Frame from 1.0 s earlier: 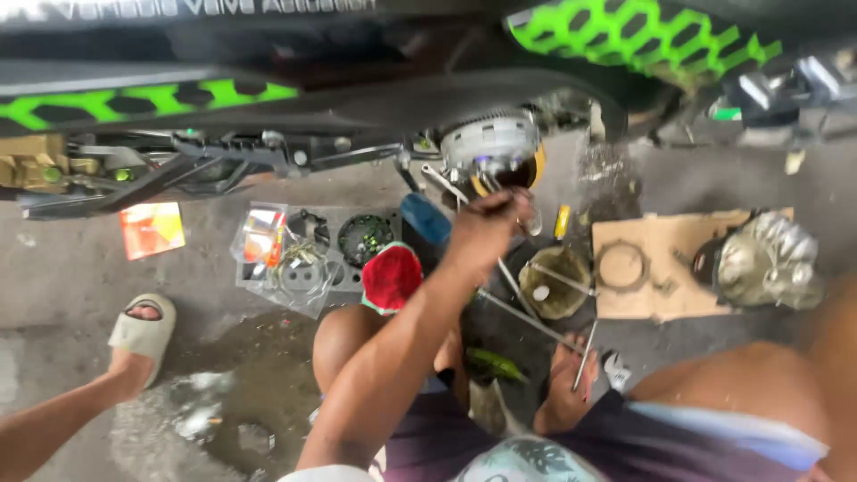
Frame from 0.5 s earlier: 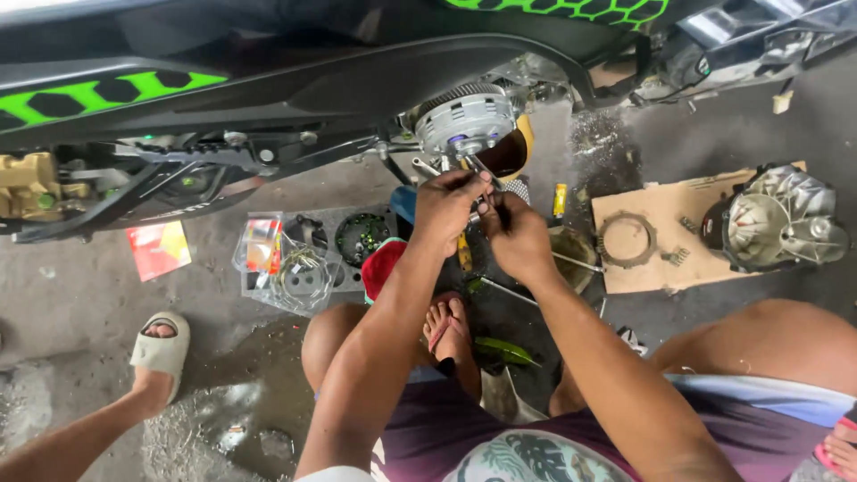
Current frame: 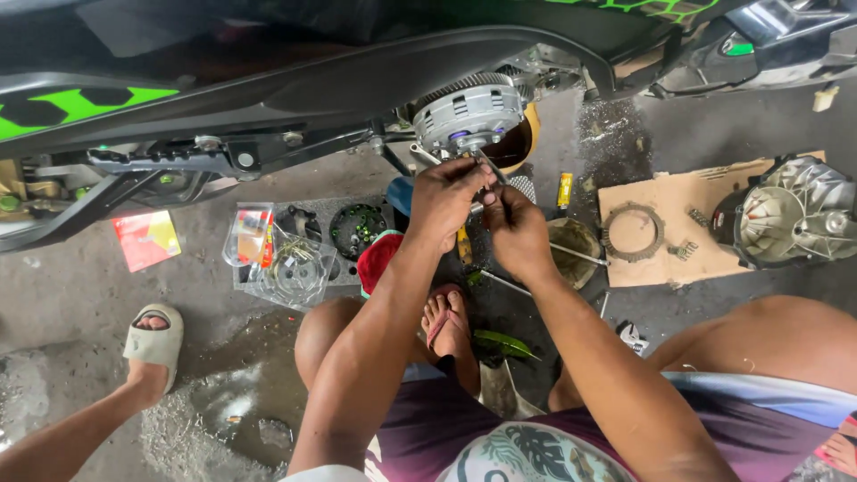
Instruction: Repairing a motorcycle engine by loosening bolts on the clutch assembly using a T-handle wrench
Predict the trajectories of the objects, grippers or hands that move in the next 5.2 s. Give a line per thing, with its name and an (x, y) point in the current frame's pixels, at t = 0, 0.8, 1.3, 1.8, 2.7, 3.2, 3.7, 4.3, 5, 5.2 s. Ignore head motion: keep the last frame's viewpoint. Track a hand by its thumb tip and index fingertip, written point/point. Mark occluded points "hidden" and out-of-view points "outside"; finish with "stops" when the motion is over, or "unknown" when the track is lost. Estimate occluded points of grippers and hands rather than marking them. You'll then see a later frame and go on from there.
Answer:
left hand: (493, 166)/(490, 160) (491, 158)/(481, 163) (485, 148)/(483, 156) (480, 150)/(481, 156) (481, 151)/(484, 157) (479, 150)/(480, 155) stops
right hand: (492, 192)/(480, 207) (486, 190)/(473, 202) (483, 186)/(472, 205) (483, 187)/(469, 205) (484, 187)/(469, 205) (484, 186)/(466, 202) (479, 188)/(480, 189) (480, 184)/(482, 185) (480, 178)/(476, 184) (480, 177)/(478, 183)

